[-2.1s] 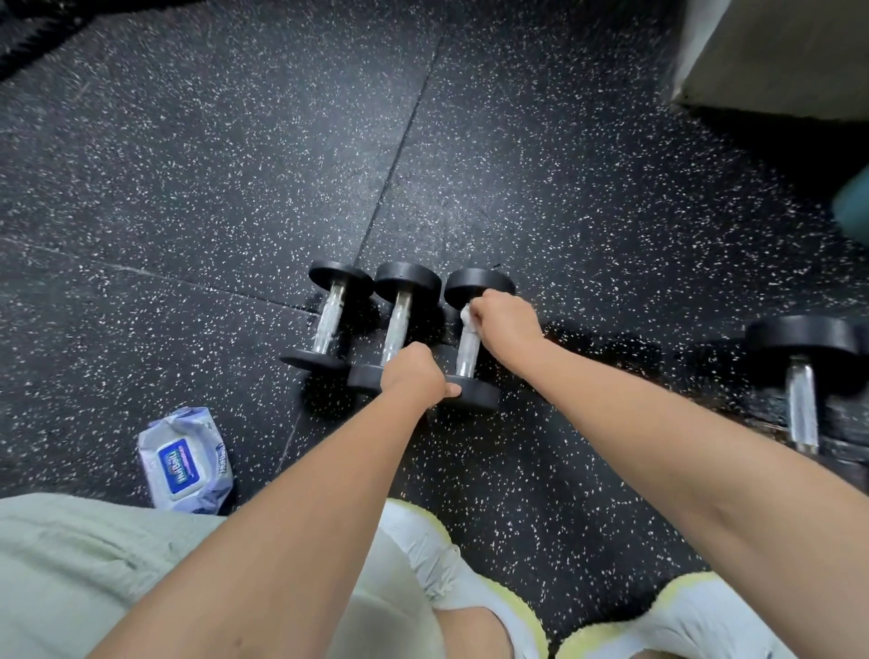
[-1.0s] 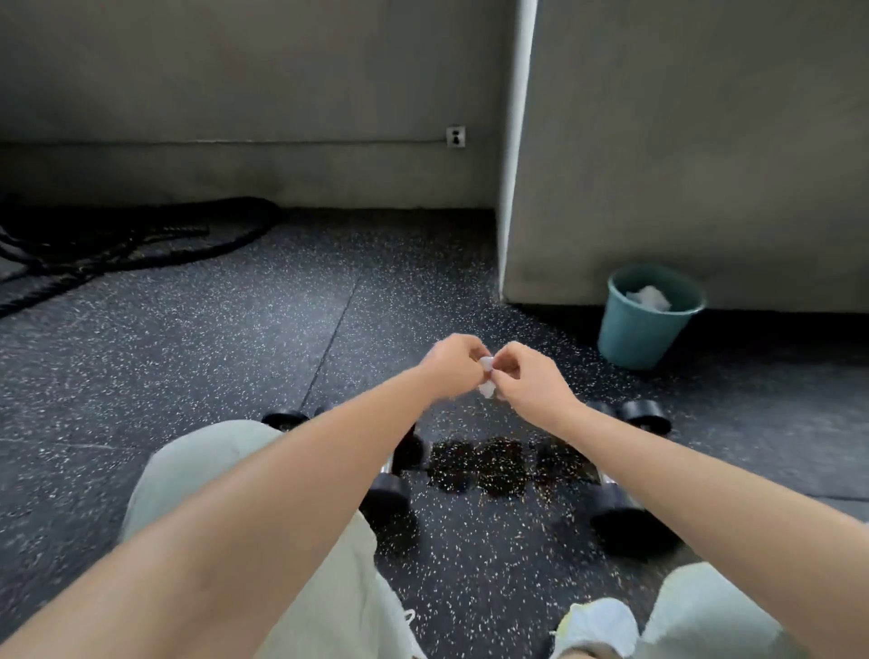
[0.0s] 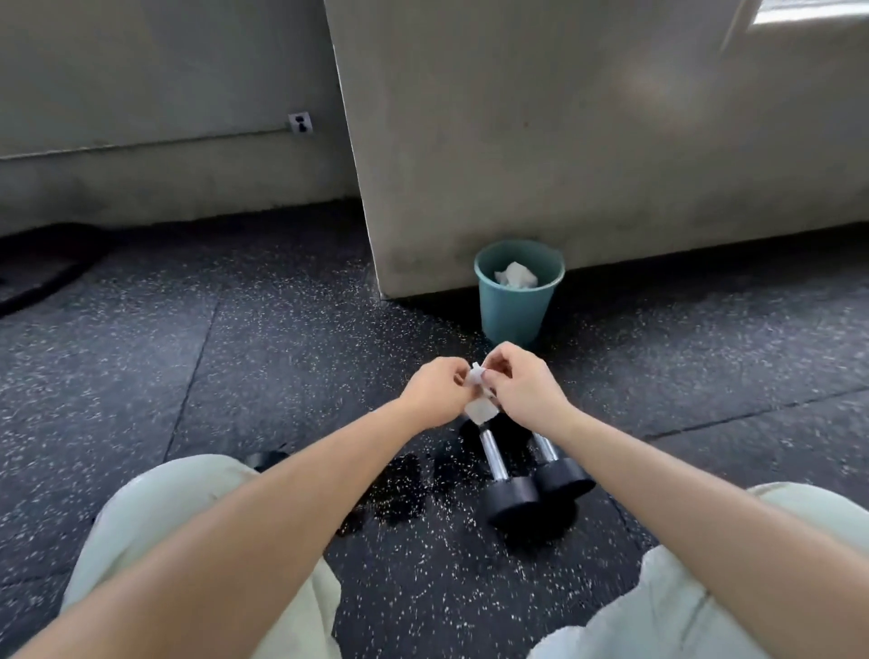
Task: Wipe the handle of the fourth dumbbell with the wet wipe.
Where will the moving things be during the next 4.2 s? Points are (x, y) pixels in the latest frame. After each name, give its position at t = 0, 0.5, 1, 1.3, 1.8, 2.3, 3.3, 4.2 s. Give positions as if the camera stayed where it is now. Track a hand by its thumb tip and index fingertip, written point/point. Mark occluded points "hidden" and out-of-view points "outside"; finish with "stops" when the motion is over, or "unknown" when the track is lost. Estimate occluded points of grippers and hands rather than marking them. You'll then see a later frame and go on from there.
white wet wipe: (478, 395) (495, 356) (506, 347) (518, 363) (575, 364) (609, 420) (481, 429) (483, 441)
left hand: (483, 387)/(464, 397) (471, 353)/(480, 356) (495, 353)/(505, 348) (521, 344)/(524, 352) (565, 367)/(570, 363) (516, 434)/(517, 432) (506, 512)/(493, 483) (507, 512)/(494, 483)
right hand: (488, 373)/(485, 373) (516, 343)/(502, 338) (510, 343)/(510, 344) (520, 353)/(519, 353) (585, 362)/(586, 347) (609, 422)/(608, 417) (498, 447)/(492, 441) (494, 448)/(491, 451)

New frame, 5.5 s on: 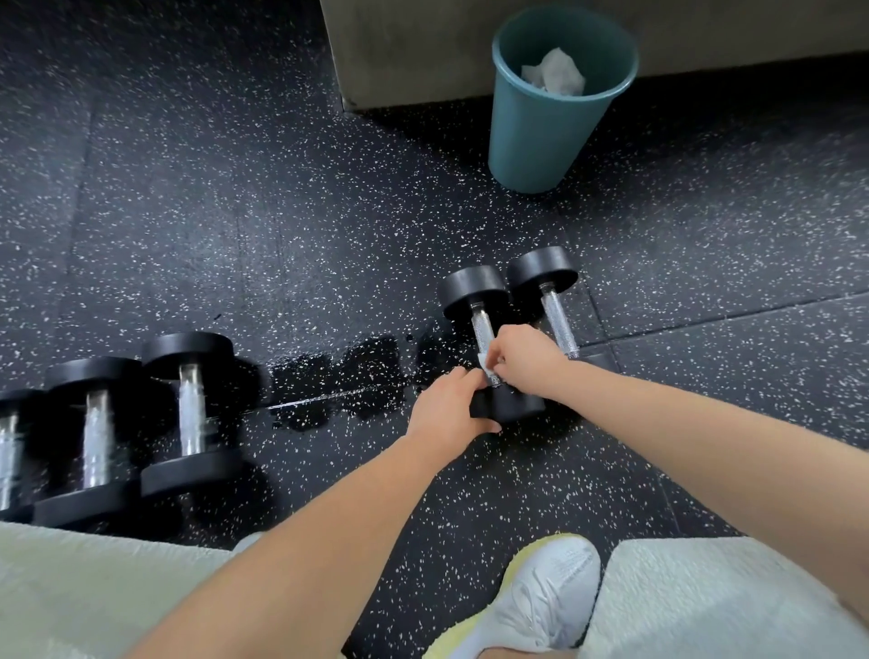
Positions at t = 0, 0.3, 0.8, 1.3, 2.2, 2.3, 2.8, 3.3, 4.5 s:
white wet wipe: (486, 361) (473, 313) (488, 336) (482, 351) (469, 322) (474, 339) (470, 325) (459, 323) (456, 340)
black dumbbell with chrome handle: (489, 344) (485, 346) (488, 346) (484, 345) (478, 349) (475, 350) (474, 350) (469, 349) (459, 351)
left hand: (501, 425)/(485, 385) (500, 423)/(485, 382) (509, 427)/(485, 389) (502, 423)/(490, 381) (491, 403)/(474, 390) (483, 404)/(469, 394) (457, 403)/(466, 394) (496, 427)/(481, 380) (474, 436)/(464, 389)
right hand: (502, 363)/(492, 371) (488, 315)/(478, 318) (494, 340)/(489, 338) (490, 351)/(482, 353) (475, 325)/(474, 325) (479, 340)/(481, 339) (480, 332)/(477, 334) (475, 327)/(466, 331) (466, 343)/(461, 345)

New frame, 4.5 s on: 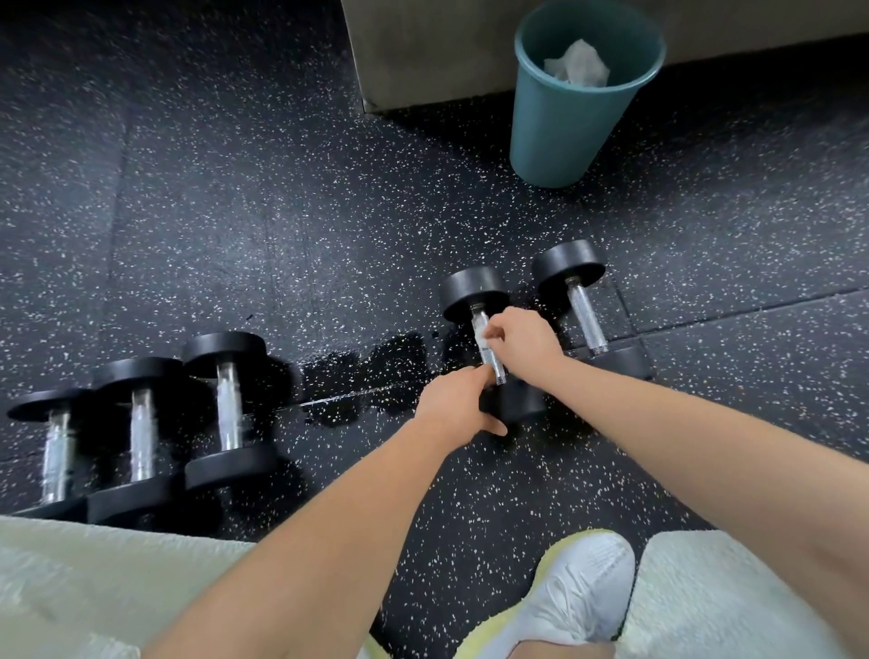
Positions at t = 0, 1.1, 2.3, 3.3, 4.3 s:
white wet wipe: (483, 336) (486, 370) (472, 324) (470, 360) (462, 361)
black dumbbell with chrome handle: (489, 347) (484, 347) (476, 347) (470, 346) (462, 350)
left hand: (505, 431)/(493, 385) (496, 431)/(479, 392) (497, 424)/(484, 385) (498, 420)/(475, 387) (481, 427)/(467, 388)
right hand: (494, 338)/(489, 341) (504, 372)/(491, 377) (490, 326)/(480, 331) (480, 360)/(474, 362) (476, 374)/(469, 375)

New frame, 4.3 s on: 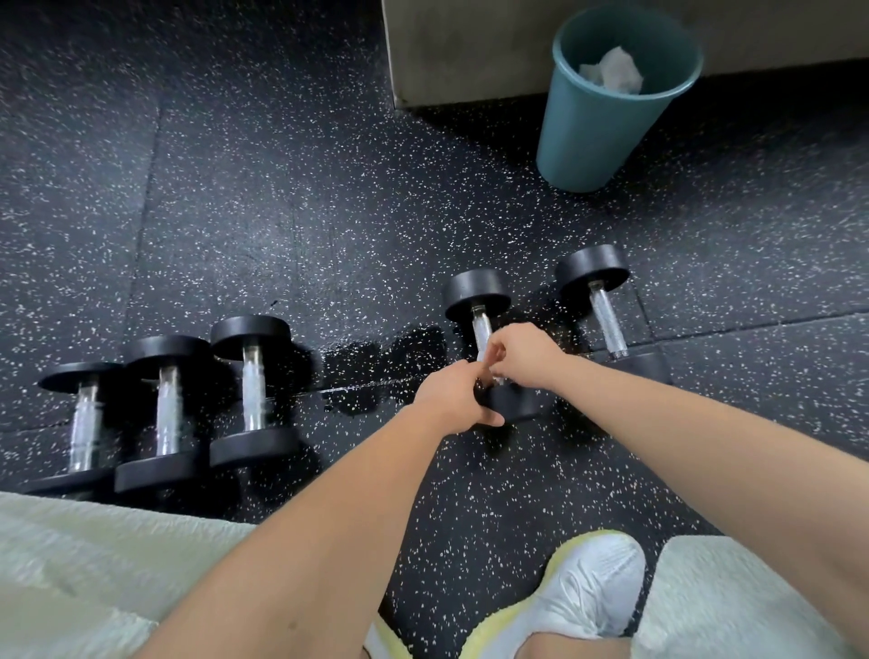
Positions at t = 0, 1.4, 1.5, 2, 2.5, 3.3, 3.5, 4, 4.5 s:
white wet wipe: (485, 357) (470, 317) (471, 321) (471, 346) (465, 317) (468, 366) (464, 323) (460, 332) (457, 354)
black dumbbell with chrome handle: (486, 347) (481, 350) (482, 348) (479, 350) (469, 351) (464, 351) (464, 353) (459, 352) (456, 354)
left hand: (503, 422)/(489, 384) (496, 427)/(482, 394) (497, 425)/(481, 393) (492, 426)/(468, 394) (488, 419)/(460, 397) (476, 423)/(464, 390) (474, 422)/(462, 390) (462, 427)/(457, 391) (472, 434)/(457, 391)
right hand: (498, 371)/(492, 371) (488, 320)/(479, 327) (488, 327)/(478, 333) (484, 352)/(476, 356) (480, 319)/(469, 322) (481, 372)/(472, 375) (477, 328)/(468, 330) (477, 340)/(466, 342) (467, 349)/(460, 353)

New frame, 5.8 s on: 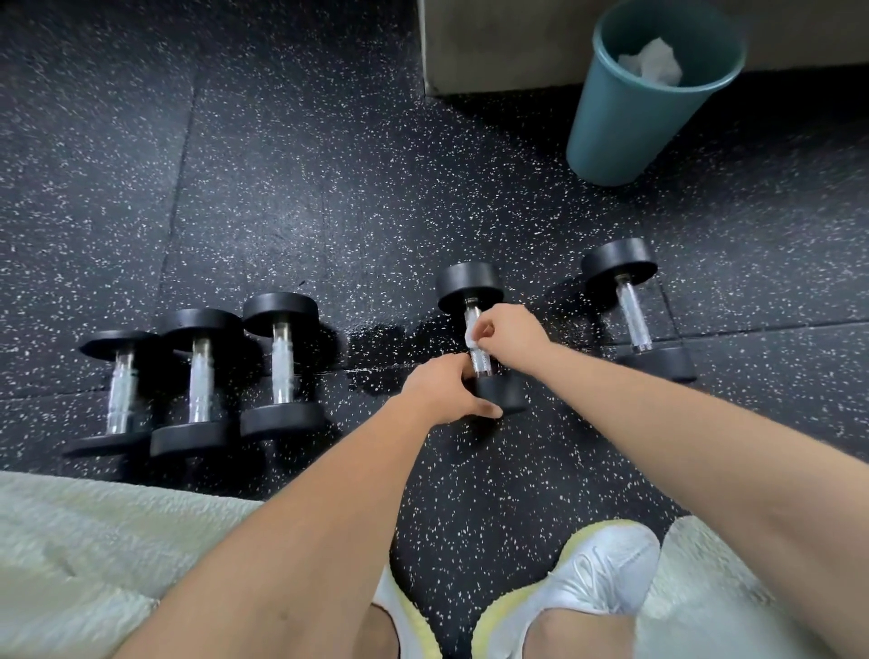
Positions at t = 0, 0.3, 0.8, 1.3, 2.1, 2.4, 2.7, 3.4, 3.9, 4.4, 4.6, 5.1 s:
white wet wipe: (472, 337) (477, 356) (474, 341) (469, 346) (461, 325) (461, 367) (460, 338) (446, 337) (442, 316) (438, 311) (442, 353) (440, 368)
black dumbbell with chrome handle: (478, 338) (474, 338) (469, 338) (467, 338) (466, 341) (461, 341) (462, 342) (451, 343) (446, 344) (448, 344) (444, 343) (439, 344)
left hand: (500, 411)/(474, 376) (495, 407)/(473, 374) (498, 409)/(472, 371) (493, 407)/(471, 370) (487, 409)/(458, 377) (477, 413)/(451, 384) (479, 412)/(448, 379) (475, 422)/(452, 386) (467, 418)/(450, 383) (471, 418)/(447, 380) (461, 422)/(437, 381) (448, 425)/(425, 384)
right hand: (488, 343)/(476, 346) (491, 361)/(480, 367) (482, 341)/(485, 342) (479, 349)/(470, 350) (472, 327)/(463, 331) (478, 374)/(469, 380) (466, 344)/(464, 343) (459, 343)/(452, 352) (449, 318)/(442, 323) (444, 316)/(439, 318) (448, 359)/(447, 362) (448, 376)/(449, 374)

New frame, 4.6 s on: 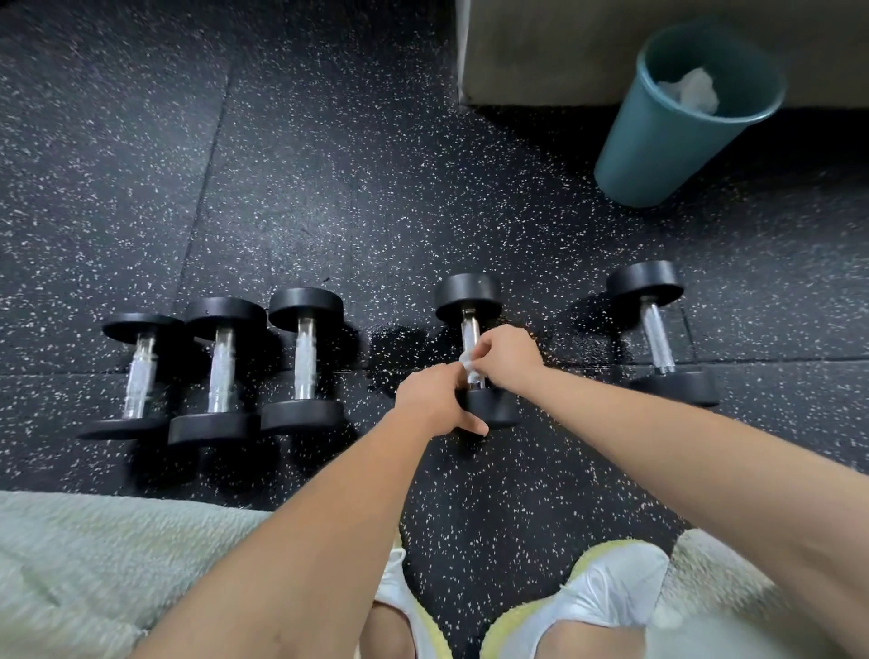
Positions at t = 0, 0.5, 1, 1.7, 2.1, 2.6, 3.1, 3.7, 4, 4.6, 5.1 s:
white wet wipe: (468, 360) (466, 375) (462, 380) (444, 338) (456, 357) (453, 347) (441, 356) (448, 379) (435, 348) (429, 351) (434, 317)
black dumbbell with chrome handle: (472, 351) (467, 351) (461, 351) (455, 354) (451, 352) (448, 353) (445, 353) (443, 354) stops
left hand: (486, 431)/(464, 388) (472, 433)/(450, 390) (462, 434)/(447, 392) (468, 414)/(448, 385) (460, 411)/(443, 382) (449, 415)/(440, 385) (466, 411)/(438, 394) (460, 411)/(422, 389) (455, 411)/(424, 393) (447, 411)/(417, 395) (450, 410)/(426, 393)
right hand: (474, 367)/(474, 370) (473, 384)/(474, 382) (478, 385)/(471, 385) (461, 344)/(453, 352) (466, 361)/(460, 362) (464, 353)/(456, 354) (444, 360)/(447, 364) (459, 388)/(456, 386) (441, 361)/(441, 360) (429, 353)/(438, 353) (441, 316)/(441, 318)

